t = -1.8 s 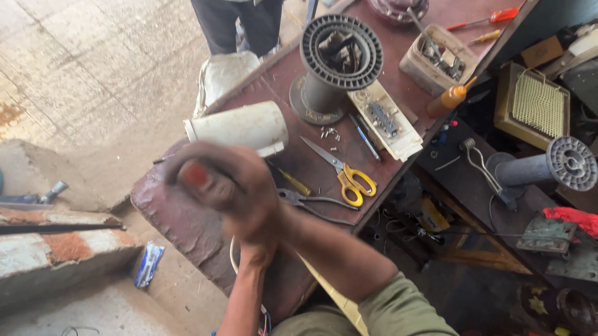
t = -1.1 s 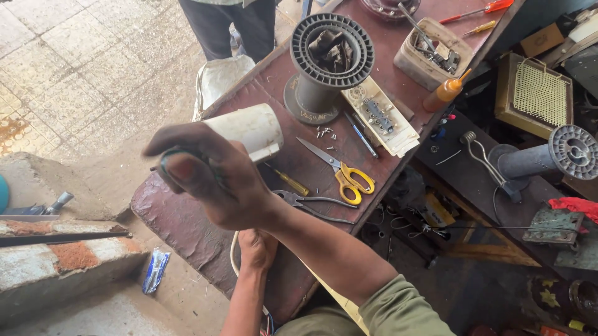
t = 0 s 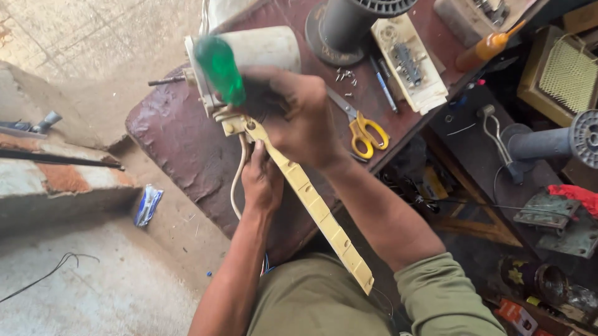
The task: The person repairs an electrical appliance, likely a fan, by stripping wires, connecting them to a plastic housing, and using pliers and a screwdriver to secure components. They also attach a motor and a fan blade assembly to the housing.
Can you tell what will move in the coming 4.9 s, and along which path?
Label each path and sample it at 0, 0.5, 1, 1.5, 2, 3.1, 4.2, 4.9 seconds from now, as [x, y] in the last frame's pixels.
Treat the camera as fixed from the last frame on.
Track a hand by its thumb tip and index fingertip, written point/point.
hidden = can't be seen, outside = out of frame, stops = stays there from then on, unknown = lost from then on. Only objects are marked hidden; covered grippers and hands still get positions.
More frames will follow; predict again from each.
green-handled screwdriver: [229, 89] [265, 78] [268, 70] [285, 61] [290, 50] [330, 119] [320, 122] [320, 122]
white fan motor with cable: [250, 61] [240, 78] [244, 75] [250, 72] [251, 70] [256, 75] stops
long cream plastic fan arm: [313, 205] [317, 212] [316, 208] [317, 208] [322, 203] [325, 198] [333, 197] [320, 195]
metal pivot bolt: [250, 125] [237, 136] [224, 141] [223, 139] [221, 140] [260, 134] hidden [296, 111]
left hand: [261, 147]/[258, 130] [263, 150]/[266, 135] [263, 148]/[269, 134] [262, 146]/[273, 134] [263, 145]/[273, 132] [276, 148]/[270, 130] [284, 156]/[265, 130] [275, 146]/[269, 128]
right hand: [241, 111]/[241, 81] [242, 109]/[241, 94] [238, 106]/[236, 93] [245, 94]/[249, 79] [250, 78]/[254, 67] [318, 123]/[326, 113] [261, 143]/[264, 127] [293, 107]/[289, 100]

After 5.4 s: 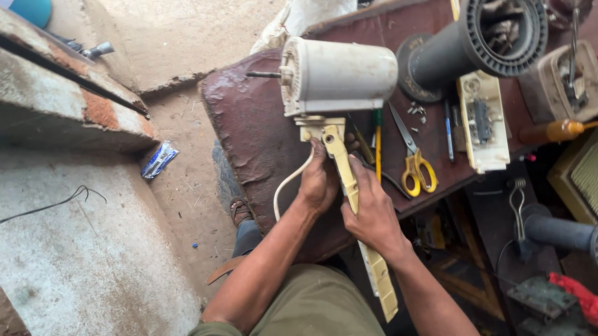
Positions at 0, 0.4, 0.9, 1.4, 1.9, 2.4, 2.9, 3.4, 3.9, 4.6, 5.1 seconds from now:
long cream plastic fan arm: [360, 219] [372, 229] [389, 260] [394, 272] [412, 282] [462, 237] [501, 209] [568, 183] [541, 103] [516, 106] [516, 106]
metal pivot bolt: hidden hidden hidden hidden hidden hidden hidden hidden hidden [502, 148] [555, 97]
left hand: [312, 140]/[342, 132] [314, 141]/[339, 132] [314, 141]/[343, 135] [316, 159]/[350, 164] [367, 179]/[375, 173] [403, 133]/[427, 138] [484, 121]/[508, 132] [471, 150]/[467, 142] [465, 175]/[461, 177] [515, 137]/[503, 137] [496, 196]/[486, 190]
right hand: [344, 199]/[354, 154] [359, 213]/[358, 166] [387, 247]/[383, 197] [401, 260]/[399, 208] [424, 266]/[420, 214] [466, 194]/[430, 192] [530, 219]/[501, 180] [586, 175]/[572, 143] [524, 61]/[537, 50] [535, 152]/[541, 135] [549, 99]/[551, 90]

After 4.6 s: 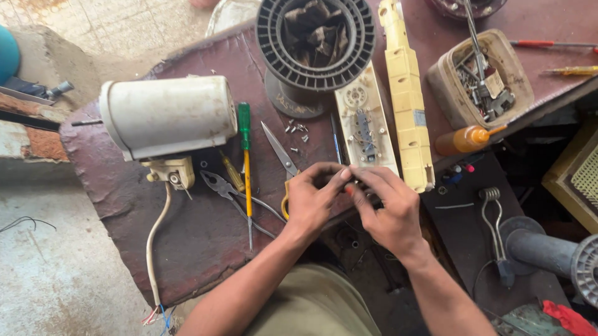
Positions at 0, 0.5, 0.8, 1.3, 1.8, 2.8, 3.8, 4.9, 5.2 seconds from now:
green-handled screwdriver: [247, 163] [247, 163] [247, 163] [247, 163] [247, 163] [247, 163] [262, 140] [274, 135] [281, 146]
white fan motor with cable: [168, 117] [168, 117] [168, 117] [171, 120] [163, 115] [159, 117] [140, 113] [154, 119] [137, 133]
yellow-handled scissors: [288, 168] [288, 168] [288, 168] [288, 168] [288, 168] [288, 168] [288, 168] [332, 191] [316, 165]
dark metal pliers: [232, 194] [232, 194] [232, 194] [232, 194] [232, 194] [232, 194] [231, 169] [265, 172] [267, 167]
small yellow screwdriver: [232, 172] [232, 172] [232, 172] [232, 172] [232, 172] [232, 172] hidden [264, 139] [268, 137]
metal torsion spring: [178, 181] [178, 181] [178, 181] [183, 180] [183, 175] [191, 180] [320, 155] stops
metal pivot bolt: [349, 181] [418, 119] hidden hidden hidden hidden hidden hidden hidden
left hand: [345, 172]/[346, 170] [301, 244]/[301, 234] [124, 240]/[119, 232] [139, 188]/[154, 175] [140, 187]/[154, 175] [139, 189]/[152, 173] [114, 167]/[134, 164] [142, 185]/[153, 173] [140, 231]/[153, 215]
right hand: [355, 191]/[357, 172] [403, 122]/[401, 113] [193, 226]/[196, 215] [156, 208]/[161, 207] [144, 204]/[150, 201] [146, 198]/[151, 197] [206, 192]/[207, 165] [246, 176]/[247, 165] [152, 215]/[167, 196]

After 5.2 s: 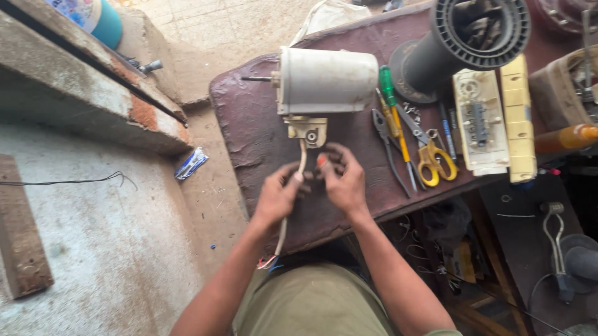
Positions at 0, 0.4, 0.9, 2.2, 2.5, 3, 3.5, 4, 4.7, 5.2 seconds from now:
white fan motor with cable: [327, 82] [319, 75] [310, 91] [375, 97] [375, 97] [375, 97] [372, 83] [387, 75] [365, 96] [349, 109]
maroon ceiling fan motor: [566, 13] [566, 13] [566, 13] [566, 13] [566, 13] [566, 13] [566, 13] [566, 13] outside [561, 11]
thin electrical lead wire: hidden hidden hidden [458, 273] [560, 249] hidden hidden hidden hidden hidden
left hand: [300, 173]/[304, 163] [312, 245]/[315, 220] [311, 266]/[314, 247] [424, 257]/[417, 240] [388, 244]/[384, 232] [330, 166]/[323, 117] [347, 132]/[343, 73] [369, 130]/[355, 74] [346, 148]/[331, 98] [319, 136]/[308, 108]
right hand: [323, 156]/[329, 144] [298, 134]/[316, 122] [336, 135]/[333, 138] [474, 278]/[475, 272] [559, 258]/[562, 255] [421, 251]/[427, 243] [357, 265]/[360, 260] [563, 189]/[563, 183] outside outside

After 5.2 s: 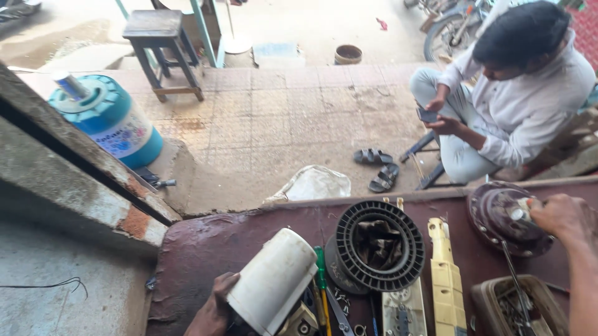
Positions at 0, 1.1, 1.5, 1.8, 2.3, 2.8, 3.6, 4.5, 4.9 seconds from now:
white fan motor with cable: [273, 282] [269, 269] [269, 269] [269, 269] [269, 269] [269, 269] [280, 254] [250, 272] [250, 272]
maroon ceiling fan motor: [509, 218] outside outside outside outside outside outside outside outside
grey plastic spool stuffed with cloth: [374, 250] [373, 234] [295, 192] [63, 322] hidden hidden hidden hidden hidden
left hand: [239, 304]/[227, 277] [364, 217]/[358, 200] [267, 178]/[266, 159] [11, 321]/[35, 295] outside [109, 308]/[142, 266] [250, 300]/[255, 244] outside/[74, 334] outside
right hand: [528, 197]/[545, 205] outside outside outside outside outside [264, 312]/[292, 302] outside outside/[128, 320]

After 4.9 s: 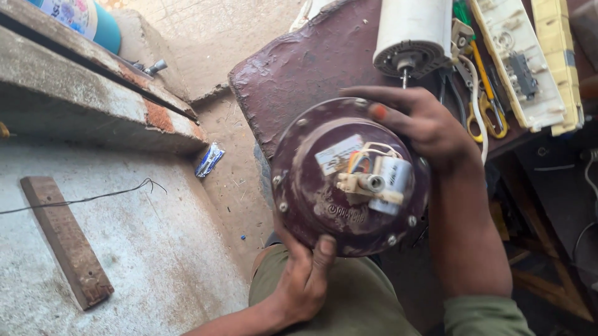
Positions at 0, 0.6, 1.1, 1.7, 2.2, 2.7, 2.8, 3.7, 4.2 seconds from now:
maroon ceiling fan motor: [351, 177] [348, 209] [354, 189] [377, 131] [362, 166] [329, 188] [328, 192] [333, 199] [327, 187]
left hand: [322, 238]/[287, 198] [361, 215]/[430, 193] [395, 195]/[368, 153] [389, 53]/[362, 66] [402, 130]/[367, 123] [355, 187]/[342, 145] [352, 202]/[344, 145] [321, 232]/[321, 218] [262, 218]/[262, 184]
right hand: [373, 113]/[350, 97] [368, 112]/[348, 91] [387, 131]/[364, 104] [420, 316]/[410, 305] [366, 278]/[481, 150] [329, 270]/[426, 189] [356, 264]/[425, 186] [492, 75]/[496, 63] [401, 160]/[367, 118]

